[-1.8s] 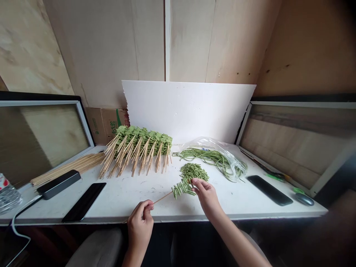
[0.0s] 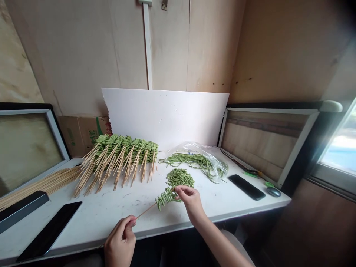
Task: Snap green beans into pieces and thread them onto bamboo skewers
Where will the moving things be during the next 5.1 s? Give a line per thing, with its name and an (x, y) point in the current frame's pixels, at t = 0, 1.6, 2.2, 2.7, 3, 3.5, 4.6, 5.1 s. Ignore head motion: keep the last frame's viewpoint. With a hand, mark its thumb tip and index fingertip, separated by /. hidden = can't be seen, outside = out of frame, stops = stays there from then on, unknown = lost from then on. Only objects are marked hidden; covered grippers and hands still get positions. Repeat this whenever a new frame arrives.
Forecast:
bamboo skewer full of green bean pieces: (159, 202) (154, 197) (155, 197) (156, 197) (158, 198) (159, 199) (130, 146) (148, 147)
green bean piece: (174, 191) (168, 186) (169, 186) hidden hidden hidden hidden hidden
green bean piece: hidden (178, 196) (178, 189) (180, 184) (177, 185) (176, 187) hidden hidden
left hand: (129, 221)/(134, 219) (126, 220)/(131, 217) (127, 221)/(131, 217) (129, 219)/(132, 217) (131, 219)/(134, 217) (131, 220)/(135, 218) (125, 159)/(127, 157) (153, 150)/(151, 147)
right hand: (176, 188)/(174, 189) (179, 195)/(179, 197) (178, 190)/(177, 190) (180, 186)/(181, 183) (181, 182)/(178, 183) (178, 185)/(175, 185) (181, 186)/(180, 189) (181, 187)/(181, 189)

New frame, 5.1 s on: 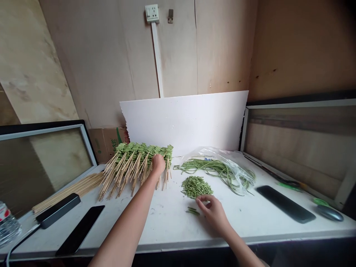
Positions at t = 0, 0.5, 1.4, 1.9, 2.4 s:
left hand: (167, 157)/(164, 154) (165, 160)/(162, 157) (83, 155)/(89, 156) (94, 188)/(91, 184) (93, 188)/(91, 184)

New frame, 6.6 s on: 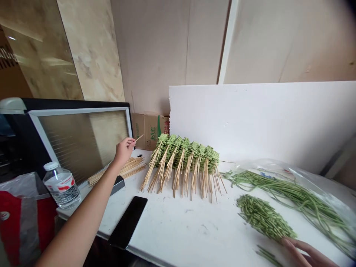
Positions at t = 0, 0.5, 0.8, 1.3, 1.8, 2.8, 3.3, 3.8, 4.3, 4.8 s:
thin bamboo skewer: (132, 143) (206, 203) (222, 240) (211, 234) (253, 254) (259, 257) (260, 260) outside (250, 246) (247, 242)
green bean piece: hidden (293, 238) (301, 245) (291, 249) (311, 247) (303, 250) (302, 250) (288, 258) (265, 239) (259, 239)
left hand: (135, 143)/(136, 142) (215, 202)/(218, 199) (236, 241)/(236, 246) (217, 228)/(214, 228) (241, 264)/(243, 264) outside outside outside (243, 266)/(240, 265) (237, 261)/(233, 259)

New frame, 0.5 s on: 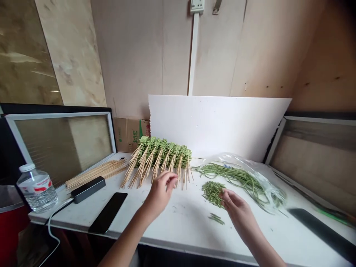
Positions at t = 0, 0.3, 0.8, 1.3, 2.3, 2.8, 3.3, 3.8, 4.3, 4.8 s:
thin bamboo skewer: (170, 180) (178, 203) (174, 203) (200, 210) (203, 211) (204, 213) (207, 216) (200, 207) (198, 205) (202, 212)
green bean piece: (222, 195) (226, 198) (221, 202) (230, 198) (225, 200) (225, 201) (219, 208) (208, 200) (206, 201) (212, 208)
left hand: (175, 178)/(178, 177) (186, 201)/(188, 205) (177, 198)/(178, 200) (191, 217)/(195, 219) (193, 221)/(194, 224) (194, 222)/(194, 225) (197, 226)/(198, 230) (192, 219)/(193, 221) (190, 217)/(190, 219) (193, 222)/(194, 223)
right hand: (223, 194)/(220, 192) (228, 199)/(224, 193) (224, 200)/(219, 200) (234, 197)/(229, 195) (233, 198)/(227, 198) (233, 201)/(226, 200) (226, 205)/(219, 204) (219, 207)/(214, 203) (218, 217)/(217, 220) (217, 208)/(212, 208)

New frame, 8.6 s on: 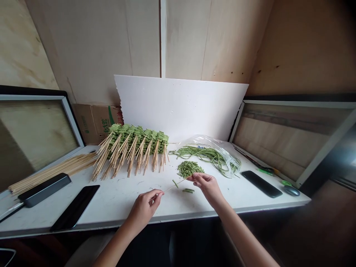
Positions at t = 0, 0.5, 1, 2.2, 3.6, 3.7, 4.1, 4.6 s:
green bean piece: (192, 177) (193, 176) (194, 176) (191, 179) (175, 181) (175, 180) (177, 182) (178, 183)
green bean piece: (190, 189) (190, 189) (190, 189) (190, 189) (189, 190) (188, 185) (195, 176) (194, 175)
right hand: (195, 174)/(191, 176) (194, 175)/(192, 175) (194, 174)/(192, 176) (192, 177)/(190, 179) (189, 189)/(190, 189) (189, 186)/(190, 185) (199, 172)/(195, 174) (196, 173)/(191, 175)

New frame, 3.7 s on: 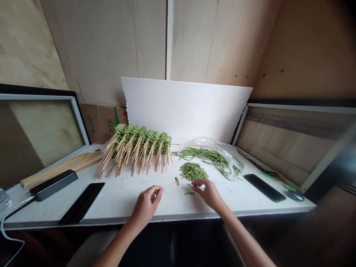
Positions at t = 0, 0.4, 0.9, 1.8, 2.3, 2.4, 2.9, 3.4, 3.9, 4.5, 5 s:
green bean piece: (176, 181) (178, 182) (180, 184) (180, 185) (182, 185) (181, 185) (176, 180) (179, 184) stops
green bean piece: (191, 185) (198, 177) (197, 176) (197, 177) (185, 184) (184, 185) (179, 179) (182, 183) stops
green bean piece: (189, 194) (189, 194) (189, 194) (189, 194) (189, 193) (189, 193) (188, 193) (199, 177) stops
right hand: (192, 186)/(192, 185) (201, 173)/(197, 175) (199, 174)/(194, 175) (198, 176)/(196, 175) (186, 185)/(184, 185) (185, 186)/(183, 186) (190, 191)/(189, 191) (200, 175)/(196, 175) stops

